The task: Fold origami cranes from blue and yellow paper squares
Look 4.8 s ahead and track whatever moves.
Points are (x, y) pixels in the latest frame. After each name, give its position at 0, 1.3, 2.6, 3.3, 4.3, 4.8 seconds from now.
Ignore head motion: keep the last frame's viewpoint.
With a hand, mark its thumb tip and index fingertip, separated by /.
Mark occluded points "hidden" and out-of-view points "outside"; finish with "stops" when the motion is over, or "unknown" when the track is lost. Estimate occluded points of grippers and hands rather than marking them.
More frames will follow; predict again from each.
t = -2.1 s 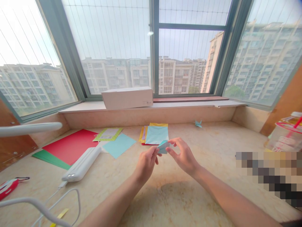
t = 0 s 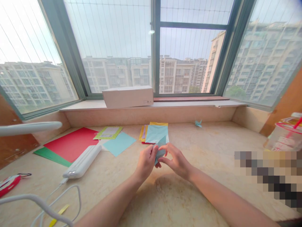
light blue folded origami paper: (160, 150) (157, 150) (161, 146) (158, 149) (165, 148) (164, 158)
left hand: (159, 146)/(159, 155) (157, 147)/(160, 149) (161, 147)/(161, 144) (165, 153)/(165, 149) (161, 152)/(163, 144) (164, 148)/(166, 152)
right hand: (159, 158)/(158, 152) (160, 160)/(156, 159) (163, 150)/(162, 153) (162, 158)/(158, 154) (170, 144)/(171, 142) (166, 151)/(164, 150)

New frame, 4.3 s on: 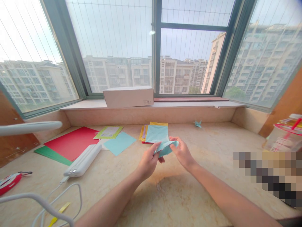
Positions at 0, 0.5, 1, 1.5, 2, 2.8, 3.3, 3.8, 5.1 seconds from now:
light blue folded origami paper: (165, 148) (164, 158) (162, 154) (166, 153) (164, 151) (163, 151) (160, 151) stops
left hand: (161, 152)/(163, 144) (165, 148)/(166, 152) (164, 149)/(164, 154) (171, 158)/(168, 152) (165, 152)/(164, 155) (166, 150)/(166, 150) (165, 149)/(167, 149) (166, 149)/(169, 153) (166, 149)/(168, 153)
right hand: (170, 144)/(171, 142) (166, 151)/(164, 150) (166, 151)/(164, 144) (167, 147)/(166, 141) (167, 144)/(168, 142) (166, 146)/(164, 145) (166, 148)/(163, 147) (168, 147)/(164, 147) (165, 151)/(165, 152)

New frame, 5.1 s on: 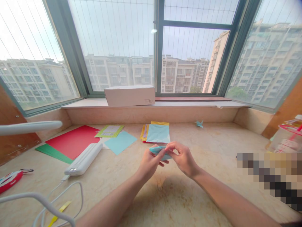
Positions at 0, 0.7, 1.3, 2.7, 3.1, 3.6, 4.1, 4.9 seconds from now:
light blue folded origami paper: (161, 152) (166, 157) (161, 152) (162, 158) (162, 162) (161, 165) (159, 162) (159, 164)
left hand: (167, 149)/(169, 153) (167, 154)/(165, 154) (163, 148)/(160, 154) (166, 156)/(163, 158) (161, 156)/(162, 158) (159, 164)/(159, 169) (159, 167)/(159, 173) (157, 163)/(156, 169)
right hand: (167, 150)/(166, 151) (168, 154)/(165, 149) (167, 164)/(163, 158) (164, 161)/(164, 161) (165, 164)/(163, 164) (164, 165)/(163, 167) (161, 165)/(160, 167) (160, 164)/(159, 165)

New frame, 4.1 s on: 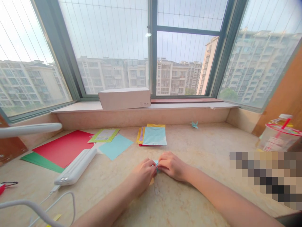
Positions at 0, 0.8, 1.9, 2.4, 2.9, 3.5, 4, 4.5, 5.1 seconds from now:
light blue folded origami paper: (156, 165) (156, 168) (157, 167) (156, 168) (157, 169) (153, 170) (156, 172) stops
right hand: (158, 169)/(158, 171) (157, 168)/(156, 168) (160, 170)/(157, 171) (157, 163)/(154, 165) (157, 165)/(156, 165) (159, 172)/(155, 167) (158, 168)/(157, 168) (157, 166)/(156, 166) (158, 172)/(156, 173)

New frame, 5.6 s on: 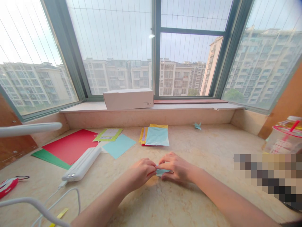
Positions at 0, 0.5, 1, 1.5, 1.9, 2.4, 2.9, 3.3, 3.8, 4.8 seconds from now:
light blue folded origami paper: (161, 172) (159, 170) (160, 169) (158, 170) (159, 168) (159, 166) (160, 166) (159, 167) (158, 165) (159, 159)
right hand: (162, 179)/(155, 171) (161, 172)/(160, 173) (162, 175)/(158, 174) (160, 173)/(159, 173) (160, 167)/(160, 168) (159, 168)/(157, 168) (159, 168)/(158, 168) (160, 169)/(159, 169) (161, 166)/(158, 167) (163, 155)/(163, 152)

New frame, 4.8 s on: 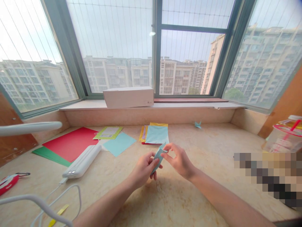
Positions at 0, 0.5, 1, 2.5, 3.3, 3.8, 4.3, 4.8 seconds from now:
light blue folded origami paper: (159, 157) (160, 157) (161, 156) (157, 157) (156, 154) (158, 154) (158, 150) (157, 149)
left hand: (161, 158)/(160, 161) (165, 163)/(163, 158) (166, 164)/(166, 159) (158, 153)/(159, 153) (158, 154)/(155, 152) (158, 155)/(160, 155) (160, 157)/(161, 155) (158, 154)/(155, 148)
right hand: (163, 153)/(163, 150) (163, 152)/(162, 150) (163, 152)/(161, 150) (159, 155)/(158, 151) (160, 156)/(158, 154) (160, 154)/(158, 155) (162, 154)/(159, 155) (158, 155)/(160, 149)

